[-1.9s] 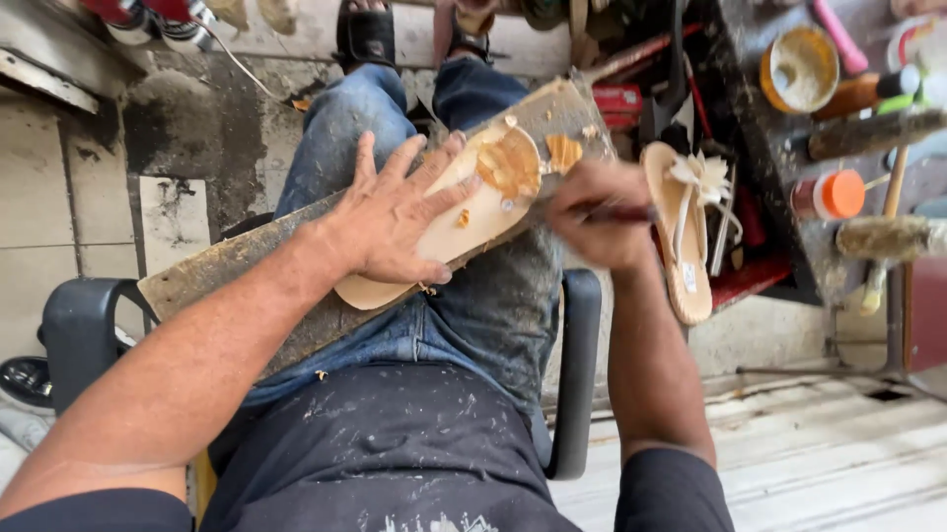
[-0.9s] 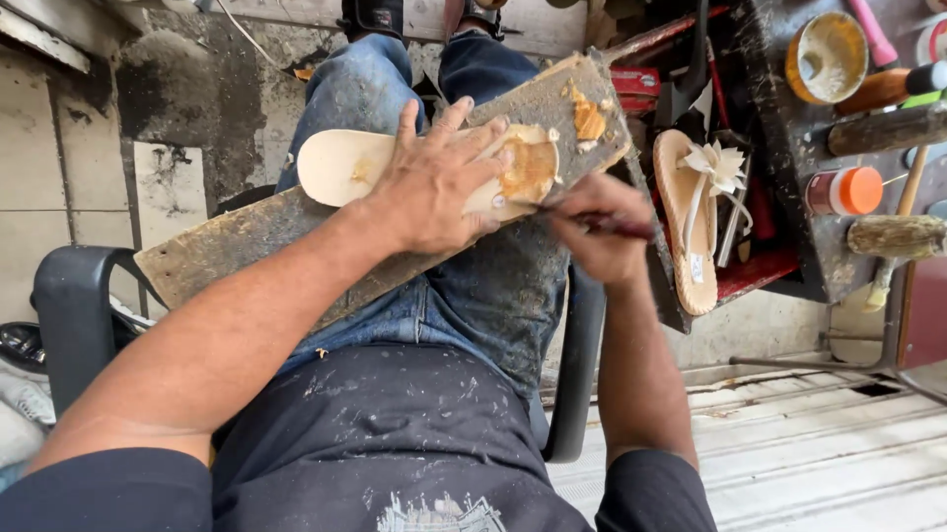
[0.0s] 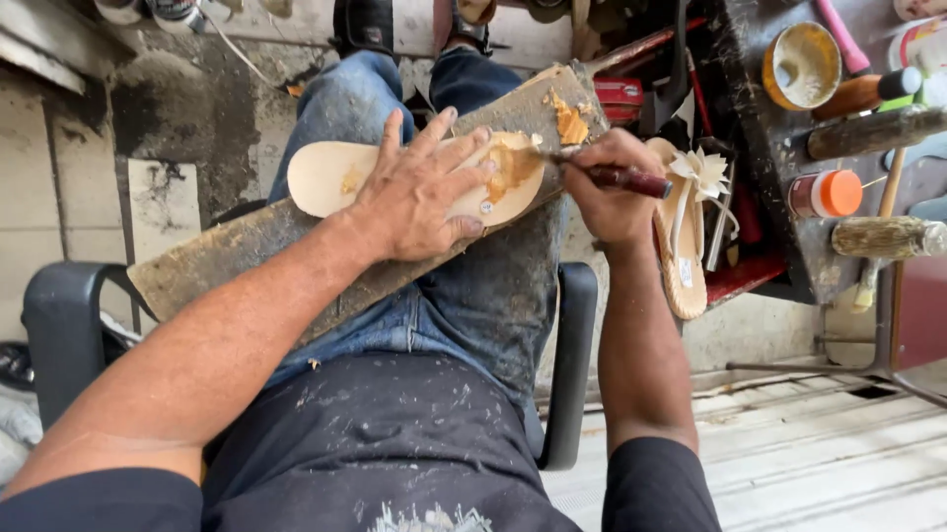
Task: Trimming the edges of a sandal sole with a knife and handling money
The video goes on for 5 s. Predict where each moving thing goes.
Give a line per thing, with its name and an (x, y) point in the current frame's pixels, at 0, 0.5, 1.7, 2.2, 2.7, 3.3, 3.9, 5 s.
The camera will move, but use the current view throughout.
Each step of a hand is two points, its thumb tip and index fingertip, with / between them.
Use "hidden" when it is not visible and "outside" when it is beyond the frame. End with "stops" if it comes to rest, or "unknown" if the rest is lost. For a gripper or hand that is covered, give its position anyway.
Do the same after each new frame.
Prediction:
beige sandal sole: (416, 179) (414, 182) (412, 184) (411, 177) (414, 181) (423, 205) (435, 211) (433, 209)
knife with dark red handle: (604, 173) (618, 148) (576, 179) (542, 201) (529, 189) (563, 175) (535, 176) (539, 182)
left hand: (486, 225)/(489, 168) (483, 224)/(489, 171) (496, 217)/(487, 157) (496, 223)/(486, 139) (497, 226)/(467, 177) stops
right hand: (554, 166)/(571, 169) (568, 146)/(579, 144) (533, 172)/(537, 183) (511, 174)/(511, 182) (524, 154)/(526, 158) (527, 159)/(537, 155) (511, 162)/(518, 161) (511, 160)/(514, 159)

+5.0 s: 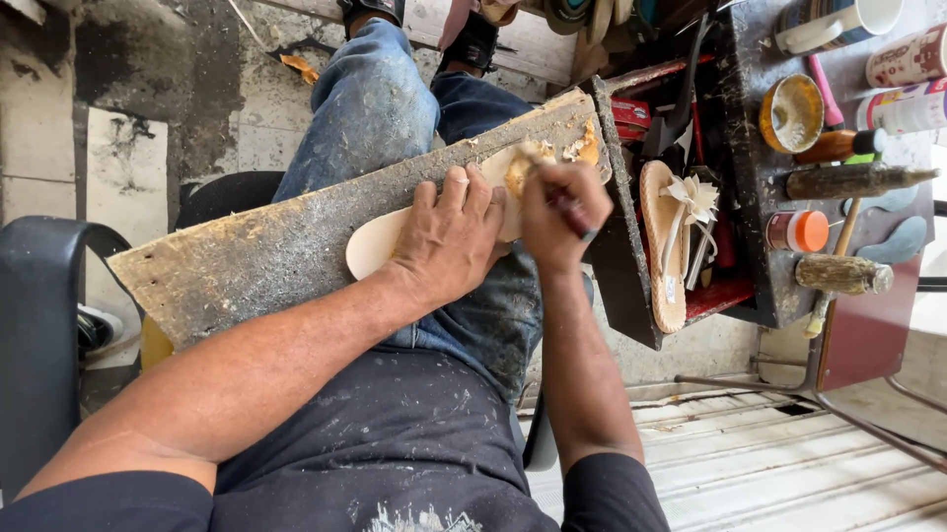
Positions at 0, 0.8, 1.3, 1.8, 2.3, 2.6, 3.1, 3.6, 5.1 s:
beige sandal sole: (451, 211) (447, 208) (457, 202) (469, 210) (479, 213) (481, 211) (468, 214) (470, 211) (457, 207)
knife with dark red handle: (559, 198) (531, 200) (600, 236) (522, 265) (516, 274) (516, 273) (509, 274) (547, 269) (606, 186)
left hand: (501, 236)/(494, 189) (504, 240)/(492, 186) (520, 219)/(485, 191) (522, 88)/(507, 109) (554, 125)/(539, 120) (550, 82)/(535, 104) (566, 155)/(539, 164) (493, 186)/(482, 185) (517, 233)/(504, 185)
right hand: (534, 174)/(539, 174) (523, 169)/(523, 176) (570, 198)/(569, 213) (517, 254)/(526, 256) (521, 260)/(526, 261) (517, 258)/(523, 260) (514, 262)/(517, 261) (529, 253)/(537, 256) (558, 171)/(561, 178)

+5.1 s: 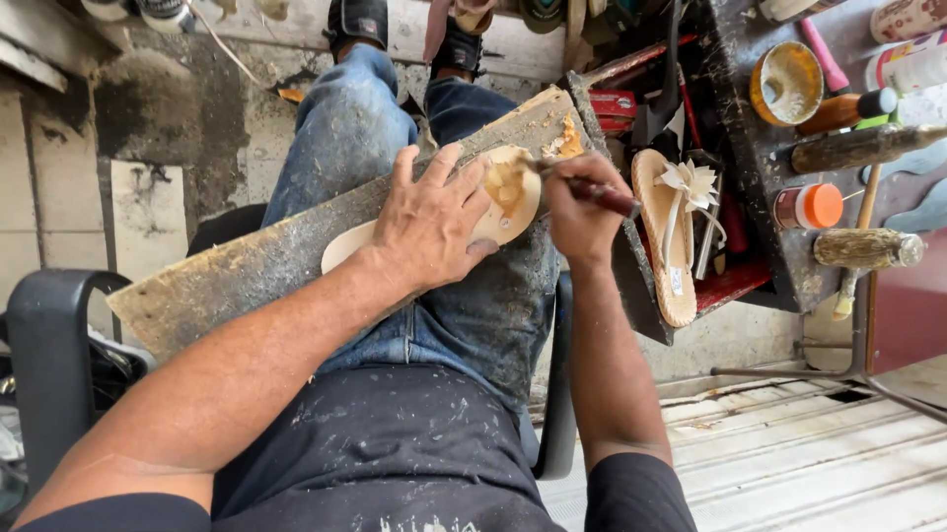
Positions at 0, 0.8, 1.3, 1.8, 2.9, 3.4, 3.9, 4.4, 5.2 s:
knife with dark red handle: (583, 186) (553, 209) (563, 213) (591, 223) (557, 220) (552, 230) (554, 226) (546, 232) (540, 233)
left hand: (496, 242)/(479, 194) (486, 249)/(478, 197) (489, 246)/(472, 203) (489, 246)/(474, 198) (516, 178)/(505, 185) (505, 168)/(496, 179) (521, 193)/(510, 209) (462, 125)/(463, 136) (488, 176)/(518, 164)
right hand: (533, 176)/(535, 182) (525, 186)/(526, 191) (517, 209)/(525, 212) (539, 216)/(546, 228) (550, 228)/(550, 227) (545, 236)/(546, 231) (543, 234)/(545, 229) (549, 241)/(545, 228) (537, 236)/(540, 231)

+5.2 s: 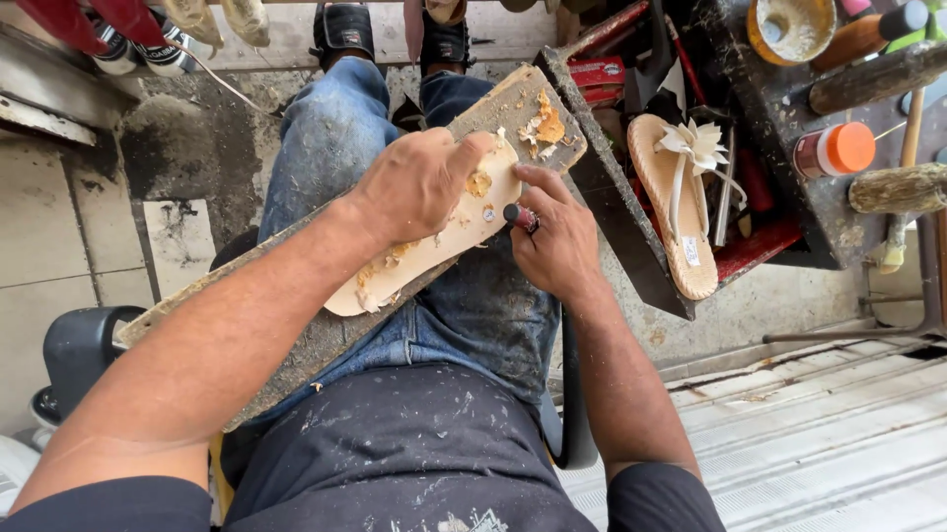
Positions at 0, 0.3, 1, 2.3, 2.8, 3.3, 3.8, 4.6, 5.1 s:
beige sandal sole: (426, 228) (424, 226) (427, 223) (426, 227) (379, 193) (378, 184) stops
knife with dark red handle: (525, 219) (521, 217) (520, 221) (513, 227) (567, 207) (518, 199) (521, 198) (535, 184) (522, 244)
left hand: (458, 169)/(486, 153) (500, 161)/(496, 177) (471, 130)/(476, 133) (466, 181)/(487, 163) (393, 230)/(421, 222) (451, 241)/(448, 178) stops
right hand: (524, 223)/(523, 217) (519, 223)/(521, 216) (518, 221)/(517, 218) (507, 219)/(515, 226) (559, 197)/(541, 198) (494, 191)/(500, 199) (489, 191)/(499, 198) (495, 185)/(502, 194) (484, 200)/(491, 225)

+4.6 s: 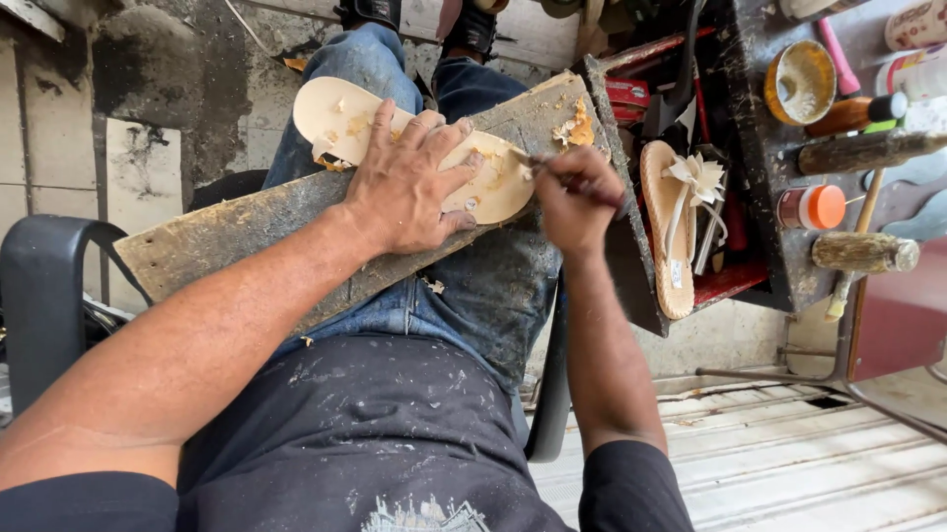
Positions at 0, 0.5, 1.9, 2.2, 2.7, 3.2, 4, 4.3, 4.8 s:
beige sandal sole: (414, 152) (415, 147) (414, 196) stops
knife with dark red handle: (574, 180) (551, 234) (545, 203) (566, 172) (541, 169) (542, 168) (529, 183) (546, 194) (518, 221)
left hand: (476, 222)/(476, 166) (474, 223)/(478, 163) (491, 224)/(459, 179) (496, 223)/(458, 175) (461, 223)/(435, 201) (415, 240)/(394, 227) (462, 224)/(434, 191) (458, 227)/(436, 192) (453, 221)/(437, 193)
right hand: (534, 174)/(541, 183) (524, 185)/(526, 210) (532, 172)/(538, 179) (521, 151)/(525, 153) (497, 157)/(503, 161) (497, 160)/(500, 168) (502, 172)/(511, 173) (508, 175)/(507, 188) (502, 185)/(497, 198)

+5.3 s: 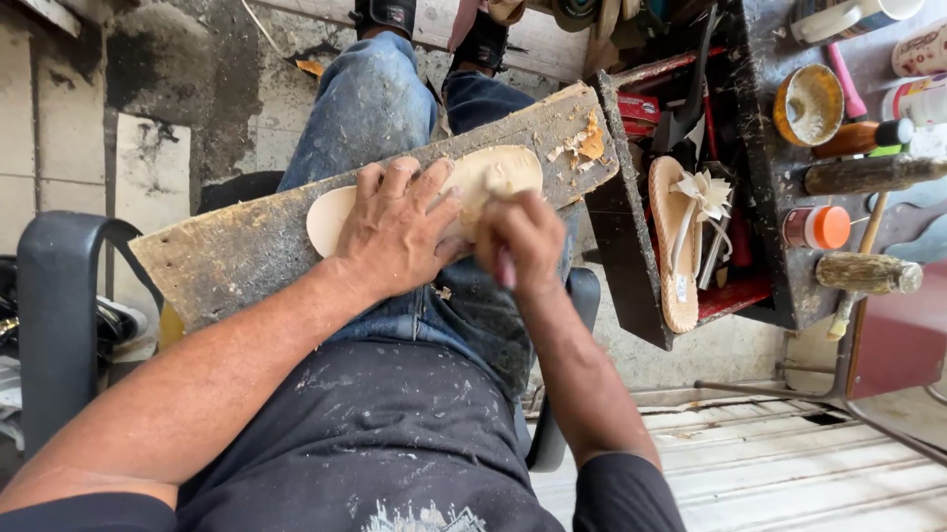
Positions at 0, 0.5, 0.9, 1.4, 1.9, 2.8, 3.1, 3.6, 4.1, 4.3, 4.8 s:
knife with dark red handle: (502, 248) (491, 250) (578, 214) (562, 214) (550, 240) (557, 239) (567, 227) (579, 211) (579, 208) (578, 216) (523, 278)
left hand: (469, 233)/(451, 206) (470, 234)/(449, 206) (477, 218)/(450, 202) (472, 188)/(442, 200) (483, 177)/(477, 172) (479, 218)/(482, 170) (476, 221)/(483, 170) (476, 223)/(482, 172) (484, 218)/(480, 177) (503, 187)/(488, 199) (447, 209)/(453, 202)
right hand: (499, 209)/(496, 222) (491, 216)/(488, 232) (548, 188)/(553, 191) (538, 194)/(551, 196) (526, 204)/(528, 214) (528, 207)/(531, 215) (532, 211)/(542, 208) (532, 213)/(548, 205) (546, 201)/(562, 196) (548, 203)/(566, 200) (506, 241)/(508, 250)

